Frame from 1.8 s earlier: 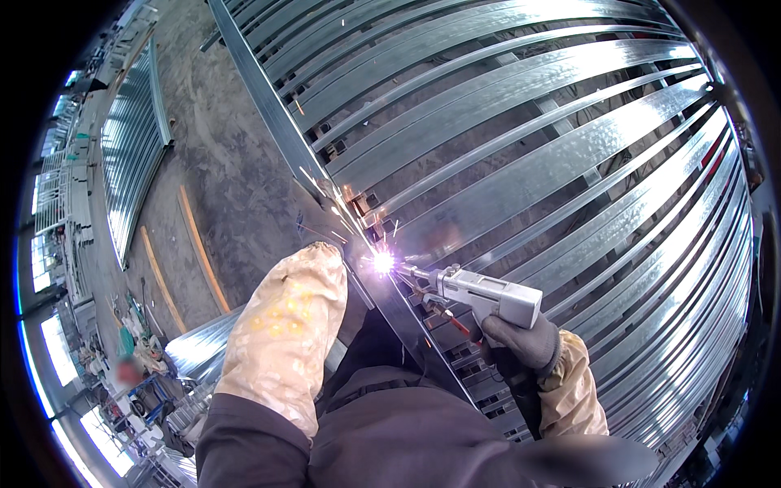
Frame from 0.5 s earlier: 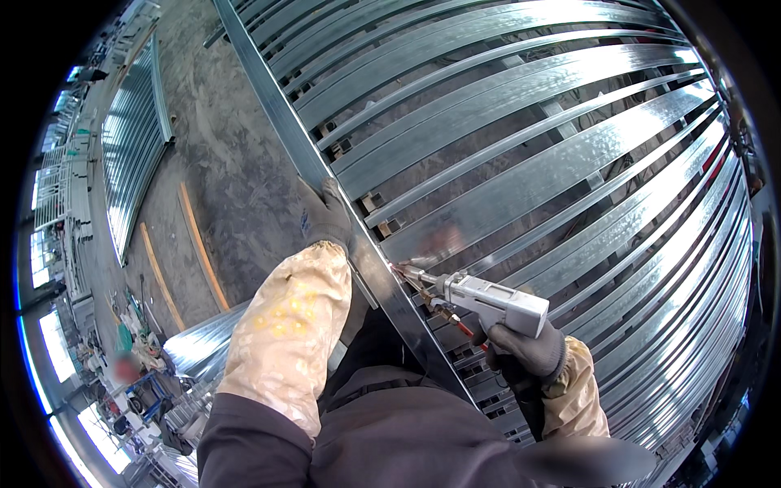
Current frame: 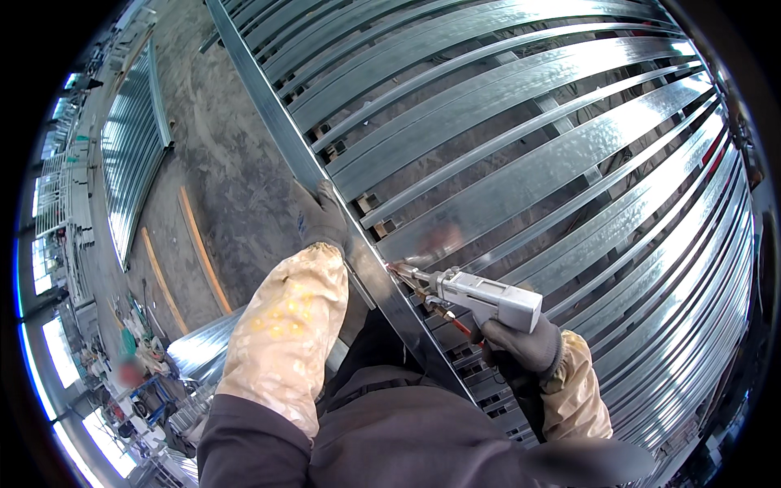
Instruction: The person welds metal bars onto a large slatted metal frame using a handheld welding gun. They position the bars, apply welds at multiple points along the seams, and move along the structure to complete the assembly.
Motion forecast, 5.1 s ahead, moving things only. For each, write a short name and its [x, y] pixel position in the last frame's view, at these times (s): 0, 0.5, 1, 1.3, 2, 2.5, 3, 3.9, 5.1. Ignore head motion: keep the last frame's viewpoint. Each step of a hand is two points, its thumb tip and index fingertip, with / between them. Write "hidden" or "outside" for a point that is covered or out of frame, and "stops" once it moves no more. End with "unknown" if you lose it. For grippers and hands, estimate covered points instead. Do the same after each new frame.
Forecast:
silver handheld welding gun with hose: [488, 300] [487, 302] [494, 298] [504, 288] [485, 283] stops
right hand: [483, 327]/[474, 307] [482, 328]/[473, 306] [489, 323]/[481, 294] [500, 313]/[492, 284] [480, 311]/[466, 284] [476, 312]/[465, 303] [474, 314]/[466, 308] [474, 312]/[463, 296] [475, 316]/[465, 290]

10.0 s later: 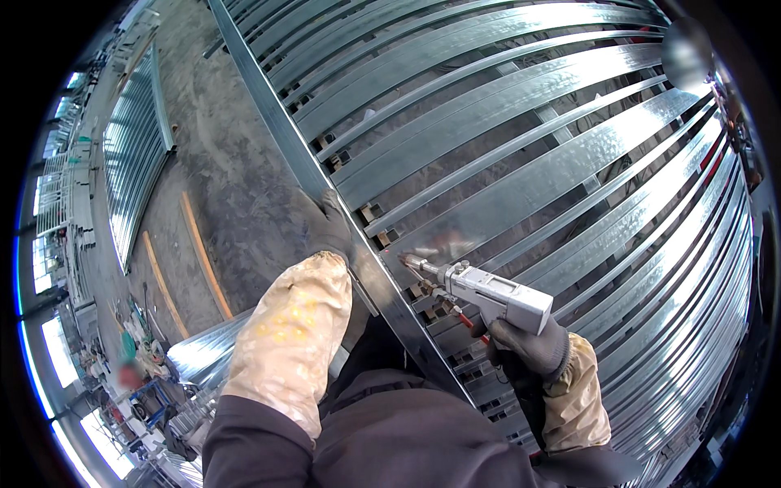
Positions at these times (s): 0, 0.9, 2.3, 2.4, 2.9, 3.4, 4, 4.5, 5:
silver handheld welding gun with hose: [499, 298] [667, 372] outside outside hidden hidden hidden hidden hidden
left hand: [328, 189]/[298, 185] [344, 193]/[311, 190] [245, 113]/[252, 116] [238, 97]/[245, 95] [238, 28]/[246, 12] [244, 27]/[259, 9] [276, 29]/[299, 13] [238, 2]/outside outside
right hand: [491, 325]/[481, 308] [632, 416]/[609, 369] outside outside unknown

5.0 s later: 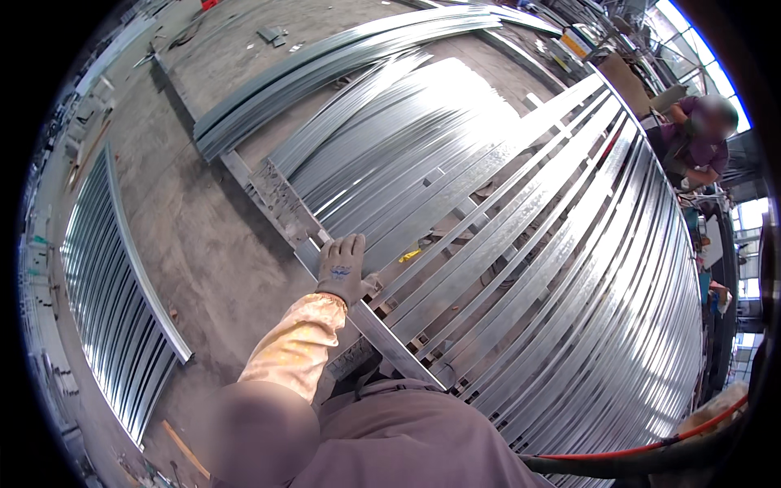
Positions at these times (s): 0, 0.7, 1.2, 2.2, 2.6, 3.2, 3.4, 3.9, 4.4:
silver handheld welding gun with hose: hidden [526, 229] [424, 271] [415, 277] stops
left hand: [373, 275]/[359, 235] [349, 284]/[312, 280] [351, 285]/[316, 287] [340, 298]/[311, 292] stops

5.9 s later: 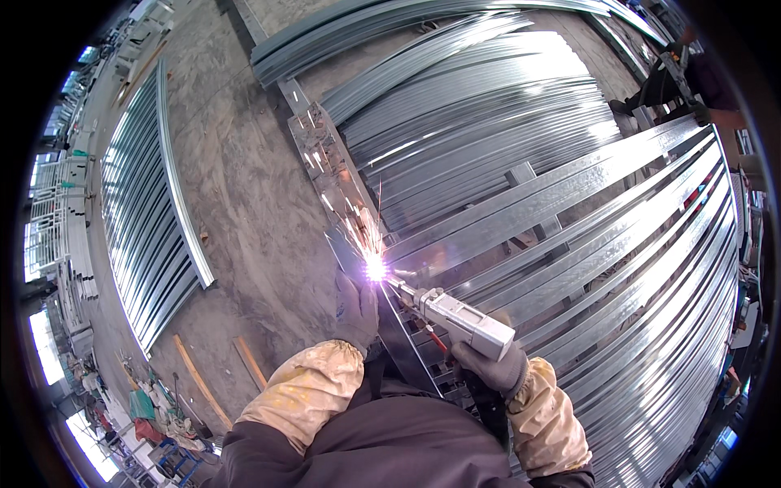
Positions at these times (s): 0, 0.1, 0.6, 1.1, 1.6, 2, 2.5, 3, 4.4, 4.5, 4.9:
silver handheld welding gun with hose: [469, 325] [469, 324] [470, 328] [470, 331] [472, 335] [473, 338] [475, 341] [475, 344] [501, 360] [519, 366] [616, 482]
left hand: [367, 289]/[348, 274] [367, 289]/[348, 274] [368, 289]/[346, 269] [367, 289]/[343, 271] [368, 291]/[338, 269] [368, 291]/[339, 267] [367, 286]/[349, 274] [368, 285]/[340, 267] [373, 280]/[348, 264] [374, 279]/[348, 263] [375, 285]/[350, 255]
right hand: [456, 348]/[448, 335] [454, 350]/[447, 332] [458, 352]/[449, 330] [457, 357]/[451, 337] [461, 357]/[452, 338] [462, 361]/[454, 346] [464, 363]/[456, 344] [465, 366]/[457, 343] [489, 390]/[485, 365] [496, 394]/[494, 369] outside/[600, 467]

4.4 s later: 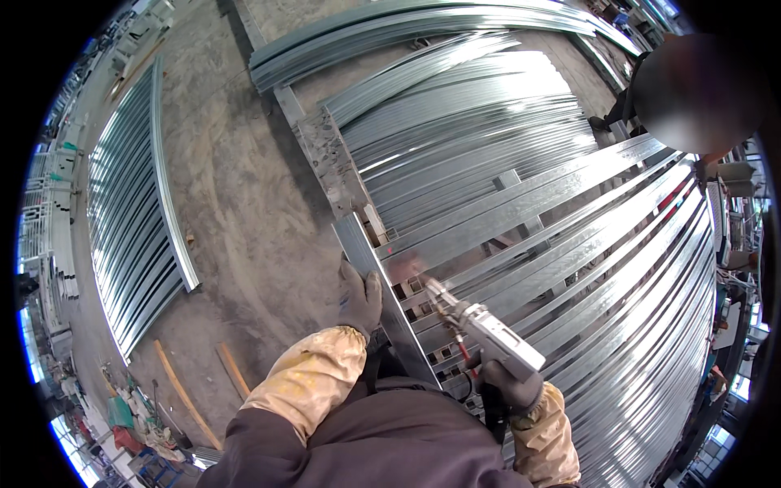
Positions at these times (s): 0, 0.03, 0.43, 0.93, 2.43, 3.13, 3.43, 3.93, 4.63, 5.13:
silver handheld welding gun with hose: [500, 340] [517, 344] [623, 435] outside [585, 159] [422, 214] stops
left hand: [374, 276]/[347, 262] [374, 275]/[347, 261] [377, 279]/[352, 252] outside/[507, 450] outside outside outside outside outside outside
right hand: [492, 368]/[485, 346] [499, 370]/[494, 349] [599, 460]/[605, 427] outside [597, 156]/[585, 172] [396, 209]/[398, 231] [395, 201]/[395, 228] stops

